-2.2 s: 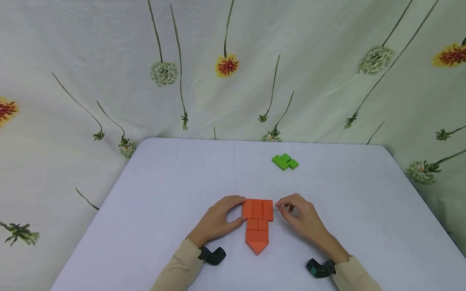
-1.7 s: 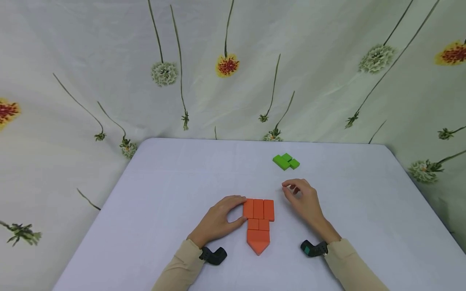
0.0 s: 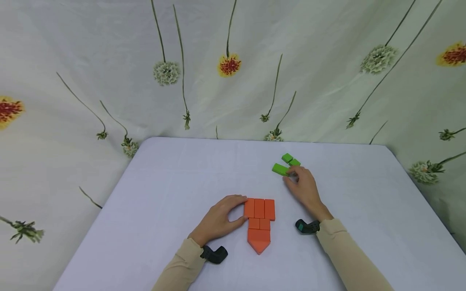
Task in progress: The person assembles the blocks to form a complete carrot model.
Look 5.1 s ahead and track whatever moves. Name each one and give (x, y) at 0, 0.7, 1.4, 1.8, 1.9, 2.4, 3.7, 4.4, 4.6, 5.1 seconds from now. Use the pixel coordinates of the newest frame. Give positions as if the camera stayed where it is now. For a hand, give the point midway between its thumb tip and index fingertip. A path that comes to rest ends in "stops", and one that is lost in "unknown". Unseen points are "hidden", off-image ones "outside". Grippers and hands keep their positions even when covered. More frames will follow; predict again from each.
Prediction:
long green rectangular block: (281, 170) (280, 173) (269, 179) (262, 187) (260, 190) (260, 191) stops
right hand: (277, 175) (274, 175) (264, 182) (257, 188) (256, 190) (255, 192) (258, 189) (274, 172) (280, 168) (286, 163)

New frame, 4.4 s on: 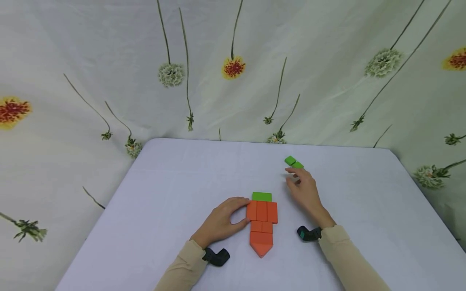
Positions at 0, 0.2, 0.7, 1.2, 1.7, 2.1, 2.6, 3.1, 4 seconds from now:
small green square block: (298, 166) (298, 166) (298, 166) (296, 167) (293, 172) (287, 177) (279, 185) (275, 189) (274, 190)
right hand: (277, 174) (283, 171) (289, 165) (289, 168) (286, 172) (280, 177) (273, 184) (267, 190) (267, 190)

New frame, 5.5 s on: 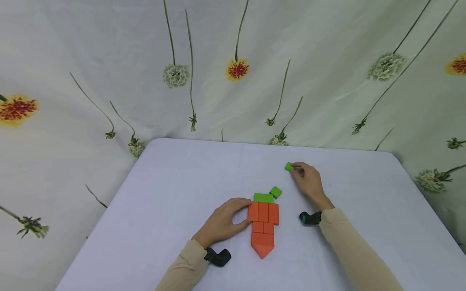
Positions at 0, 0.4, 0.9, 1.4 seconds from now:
small green square block: (290, 167) (289, 168) (270, 172) hidden
right hand: (283, 167) (282, 168) (264, 171) unknown

